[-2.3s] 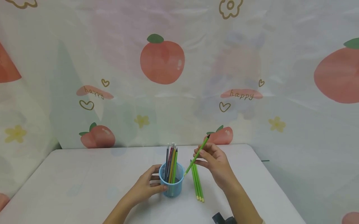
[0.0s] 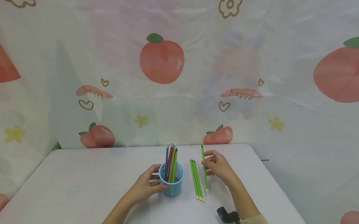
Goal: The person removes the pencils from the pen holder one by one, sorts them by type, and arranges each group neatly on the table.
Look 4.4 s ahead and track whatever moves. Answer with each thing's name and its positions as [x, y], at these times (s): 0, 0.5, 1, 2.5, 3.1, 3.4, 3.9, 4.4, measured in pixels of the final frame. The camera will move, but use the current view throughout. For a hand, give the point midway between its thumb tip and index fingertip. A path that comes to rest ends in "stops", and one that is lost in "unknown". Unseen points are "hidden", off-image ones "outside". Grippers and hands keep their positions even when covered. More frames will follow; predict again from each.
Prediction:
green pencil: [205, 168] [203, 175] [204, 179] [203, 190] stops
green pencil: [174, 169] [174, 169] [174, 169] [174, 169] [174, 169] [175, 169] [177, 169] [180, 165]
right hand: [209, 158] [207, 163] [206, 167] [197, 163] [184, 162] [184, 163] [186, 162] [190, 158]

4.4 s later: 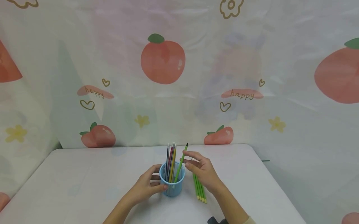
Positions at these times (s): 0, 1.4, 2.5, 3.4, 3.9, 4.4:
green pencil: [181, 165] [201, 161] [198, 162] [206, 163] [207, 168] [207, 172]
right hand: [190, 158] [205, 149] [204, 150] [210, 152] [211, 155] [210, 159]

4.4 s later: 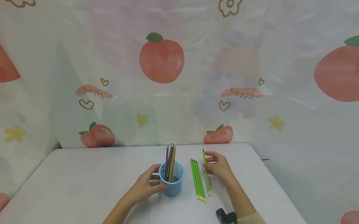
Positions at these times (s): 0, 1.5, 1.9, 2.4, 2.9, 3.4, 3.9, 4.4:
green pencil: [206, 172] [200, 167] stops
black and silver striped pencil: [167, 167] [167, 167] [167, 167] [167, 167] [166, 166] [166, 167] [163, 166] [156, 159]
left hand: [173, 174] [173, 174] [173, 173] [170, 166] [173, 159] [174, 160] [171, 159] [161, 154]
right hand: [210, 158] [193, 165] [183, 173] stops

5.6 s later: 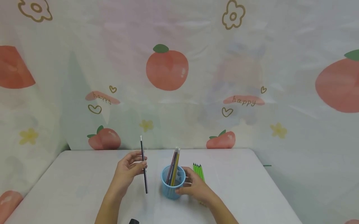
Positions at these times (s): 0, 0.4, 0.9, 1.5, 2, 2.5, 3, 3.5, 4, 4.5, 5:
black and silver striped pencil: [144, 164] [145, 168] [149, 174] [150, 181] [148, 188] [152, 191] [152, 200] stops
red striped pencil: [171, 168] [171, 168] [171, 168] [171, 168] [171, 168] [171, 168] [171, 168] [171, 168] [172, 167] [167, 167] [163, 165]
left hand: [152, 158] [153, 161] [155, 166] [158, 171] [159, 177] [159, 178] [161, 171] [174, 169] [178, 171] [177, 168] [172, 163]

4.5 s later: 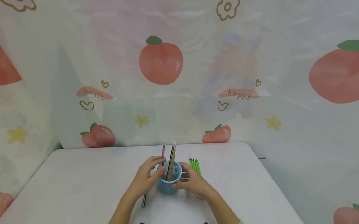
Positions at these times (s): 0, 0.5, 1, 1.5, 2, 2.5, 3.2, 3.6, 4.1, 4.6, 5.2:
red striped pencil: [163, 162] [159, 160] [155, 156] [144, 155] [140, 158] [140, 161] [137, 166] [137, 171] [138, 177] [139, 183] [144, 197]
left hand: [173, 163] [168, 158] [161, 154] [152, 150] [149, 151] [146, 151] [145, 156] [145, 159] [147, 166] [148, 171] [150, 170]

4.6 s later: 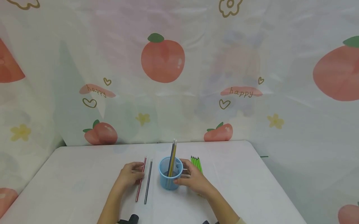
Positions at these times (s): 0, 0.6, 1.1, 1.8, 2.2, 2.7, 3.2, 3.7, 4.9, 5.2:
red striped pencil: [141, 179] [145, 189] stops
dark blue pencil: [171, 160] [171, 160] [171, 160] [168, 160] [167, 160] [164, 159] [161, 157] [158, 153] [147, 150] [147, 152]
left hand: [150, 168] [152, 168] [162, 160] [179, 164] [176, 162] [174, 159] [170, 156] [165, 152] [156, 148] [155, 148]

